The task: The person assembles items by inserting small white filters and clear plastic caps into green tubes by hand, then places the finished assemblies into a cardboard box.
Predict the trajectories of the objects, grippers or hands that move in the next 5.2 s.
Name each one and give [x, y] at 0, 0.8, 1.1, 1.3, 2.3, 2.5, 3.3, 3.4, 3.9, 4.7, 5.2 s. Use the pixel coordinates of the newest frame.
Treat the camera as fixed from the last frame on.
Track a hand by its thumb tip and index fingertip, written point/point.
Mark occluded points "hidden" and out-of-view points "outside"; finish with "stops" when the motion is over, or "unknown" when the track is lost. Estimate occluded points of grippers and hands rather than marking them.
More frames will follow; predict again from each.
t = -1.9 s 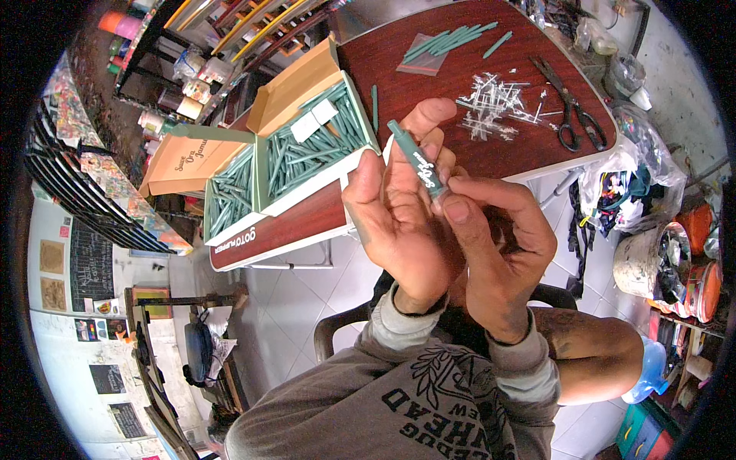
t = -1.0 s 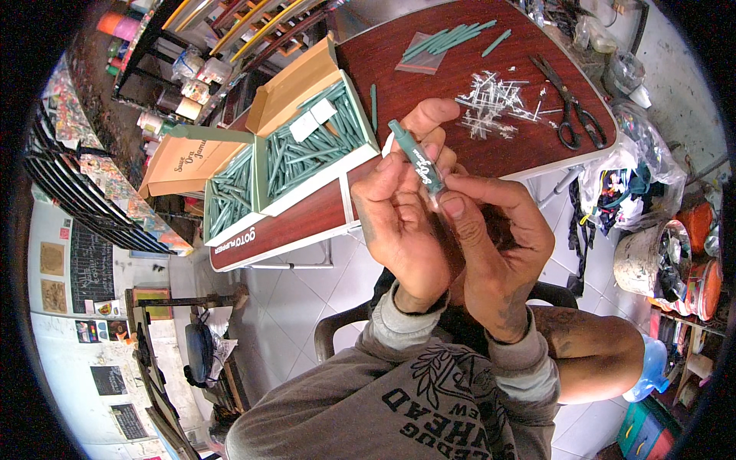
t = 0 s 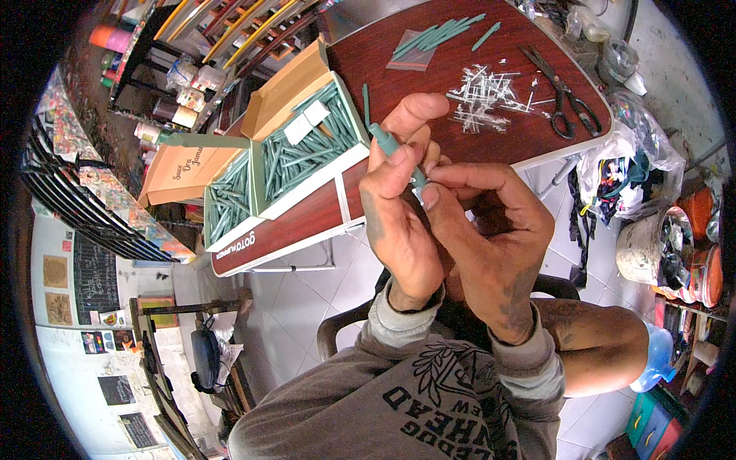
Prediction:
green pen: [401, 160] [404, 161] [407, 160] [413, 156] [475, 166] [481, 182] [462, 148] [458, 144] [451, 142] [445, 129] [442, 120]
clear transfer film strip: hidden hidden hidden hidden [482, 173] [486, 226] [478, 193] [476, 189] [470, 167] [461, 153] [457, 153]
left hand: [398, 182]/[434, 123] [418, 190]/[426, 156] [408, 189]/[435, 105] [409, 164]/[438, 98] [477, 194]/[469, 111] [490, 201]/[484, 149] [477, 165]/[459, 135] [474, 162]/[457, 132] [461, 141]/[443, 119] [451, 115]/[430, 102] [445, 101]/[421, 88]
right hand: [430, 201]/[442, 181] [430, 204]/[446, 182] [436, 200]/[441, 166] [442, 197]/[445, 166] [481, 204]/[481, 182] [486, 206]/[485, 186] [477, 193]/[491, 174] [475, 195]/[494, 173] [474, 192]/[496, 177] [473, 181]/[481, 179] [469, 187]/[477, 184]

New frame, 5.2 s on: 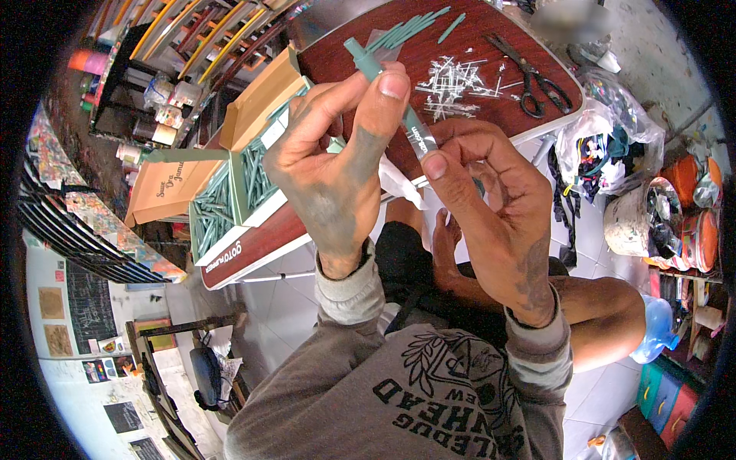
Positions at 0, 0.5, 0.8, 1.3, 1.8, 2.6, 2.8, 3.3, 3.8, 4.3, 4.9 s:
green pen: [400, 106] [408, 92] [418, 90] [422, 79] [424, 60] [407, 65] [406, 68] [406, 66] [401, 50] [385, 28] [373, 29]
clear transfer film strip: [417, 136] [421, 120] [429, 103] [432, 91] [432, 71] [419, 83] [417, 81] [418, 78] [417, 72] hidden hidden
left hand: [400, 87]/[378, 79] [380, 58]/[378, 46] [405, 20]/[390, 30] [424, 2]/[408, 10] [427, 86]/[419, 68] [407, 54]/[407, 42] [395, 51]/[402, 40] [396, 49]/[400, 36] [405, 60]/[383, 36] [396, 49]/[364, 33] [389, 25]/[352, 30]
right hand: [433, 167]/[443, 164] [441, 163]/[443, 148] [445, 158]/[448, 142] [446, 146]/[449, 139] [443, 149]/[451, 139] [444, 133]/[439, 131] [442, 130]/[437, 132] [423, 138]/[441, 124] [435, 75]/[444, 78] [409, 93]/[446, 85] [418, 86]/[425, 55]

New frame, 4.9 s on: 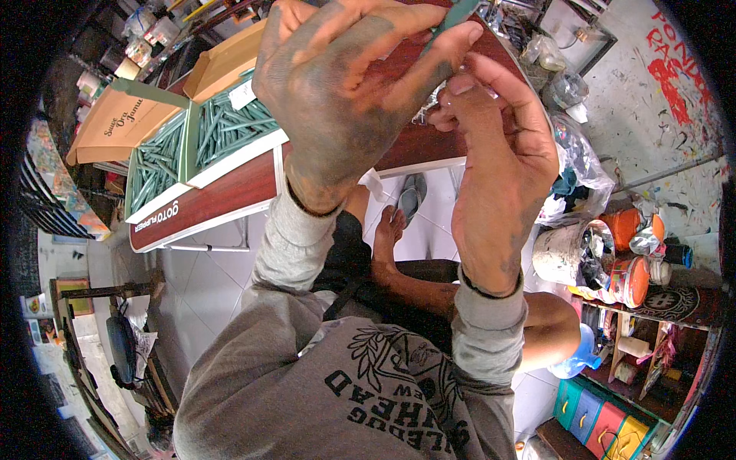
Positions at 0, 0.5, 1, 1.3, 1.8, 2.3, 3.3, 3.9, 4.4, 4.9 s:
green pen: [451, 25] [425, 54] [413, 43] [421, 41] [431, 36] [457, 35] outside [373, 31] [277, 109] [220, 128]
clear transfer film strip: hidden [431, 58] [418, 47] [427, 44] [438, 40] [463, 37] outside [376, 38] [272, 123] [218, 143]
left hand: [468, 29]/[441, 17] [438, 10]/[417, 10] outside/[412, 5] outside outside [476, 2]/[459, 0] [415, 28]/[409, 1] [360, 141]/[367, 124] [257, 184]/[252, 168] [213, 195]/[212, 175]
right hand: [467, 88]/[474, 65] [446, 92]/[439, 91] [432, 89]/[441, 99] [437, 90]/[445, 100] [443, 85]/[451, 96] [460, 83]/[462, 89] [445, 93]/[394, 118] [357, 134]/[376, 58] [266, 102]/[276, 110] [222, 116]/[227, 116]

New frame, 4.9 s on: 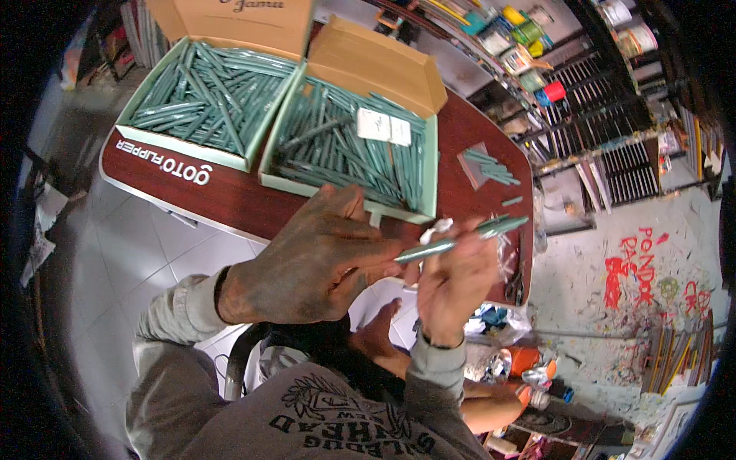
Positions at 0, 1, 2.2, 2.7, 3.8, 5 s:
green pen: [460, 239] [384, 224] [457, 260] [452, 267] [462, 281] [468, 289]
clear transfer film strip: [440, 245] hidden hidden [458, 295] [462, 365] [459, 348]
left hand: [384, 281]/[394, 256] [331, 259]/[347, 224] [464, 253]/[465, 236] [463, 264]/[469, 244] [482, 280]/[474, 253] [485, 267]/[480, 256]
right hand: [471, 232]/[462, 226] [452, 190]/[413, 203] [448, 315]/[469, 301] [425, 318]/[453, 303] [449, 334]/[466, 323] [460, 326]/[463, 318]

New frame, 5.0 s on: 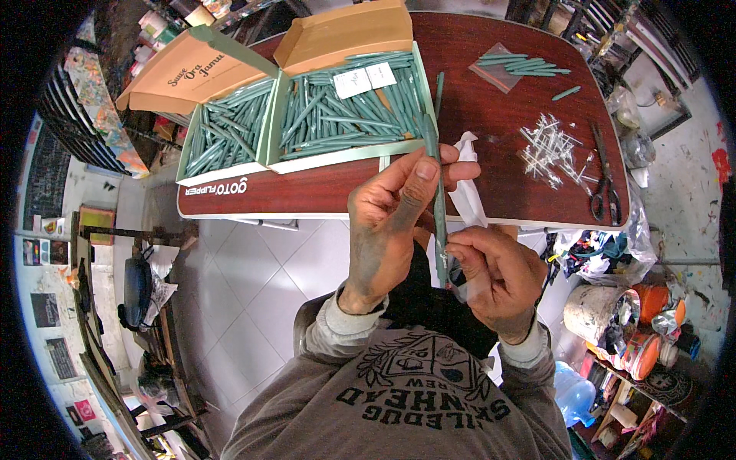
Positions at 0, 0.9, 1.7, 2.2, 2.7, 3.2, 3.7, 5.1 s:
green pen: [437, 198] [463, 198] [458, 219] [445, 226] [394, 265] hidden hidden hidden
clear transfer film strip: [458, 282] [465, 231] [498, 171] [497, 158] hidden hidden hidden hidden
white cloth: [466, 184] [466, 184] [466, 184] [466, 184] [466, 184] [466, 184] [466, 184] [541, 253]
left hand: [424, 161]/[449, 153] [445, 178]/[482, 179] [441, 199]/[476, 209] [435, 200]/[467, 209] [389, 238]/[416, 249] [282, 102]/[287, 80] [321, 130]/[319, 111] [523, 214]/[519, 228]
right hand: [454, 251]/[454, 238] [474, 217]/[475, 206] [520, 160]/[522, 148] [523, 137]/[522, 128] [589, 156]/[590, 147] [639, 277]/[638, 271] [628, 327]/[630, 328] [567, 255]/[578, 213]

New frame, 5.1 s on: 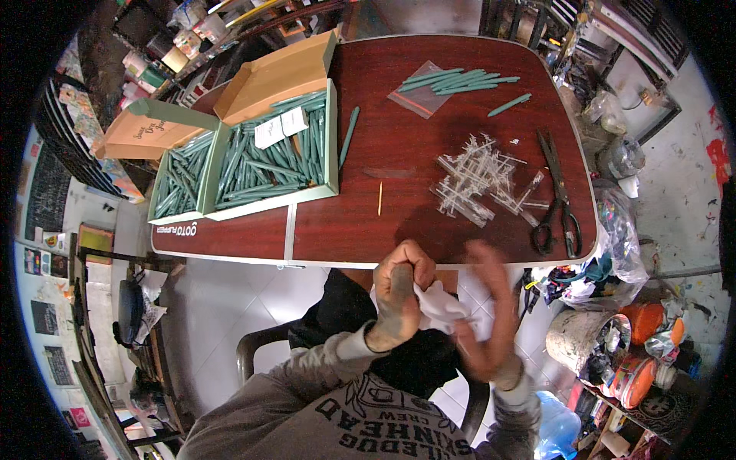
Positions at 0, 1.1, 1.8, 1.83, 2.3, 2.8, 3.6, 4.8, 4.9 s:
white cloth: [439, 306] [336, 219] [325, 208] stops
clear decal strip with white lettering: hidden [482, 167] [448, 183] [447, 184] [445, 195] [424, 172] [381, 143] [409, 187] [403, 184]
small clear backing piece: hidden hidden hidden hidden hidden hidden [401, 206] [398, 133] [398, 133]
left hand: [405, 265]/[416, 277] [333, 222]/[343, 199] [430, 197]/[439, 193] [429, 200]/[438, 196] [424, 219]/[426, 213] [398, 165]/[420, 189] [374, 137]/[390, 152] [404, 189]/[414, 184] [396, 181]/[405, 177]
right hand: [471, 310]/[492, 257] [474, 183]/[478, 175] [466, 163]/[460, 165] [465, 163]/[460, 167] [469, 166]/[463, 182] [430, 202]/[430, 188] [421, 231]/[421, 225] [393, 206]/[393, 229] [388, 211]/[384, 236]

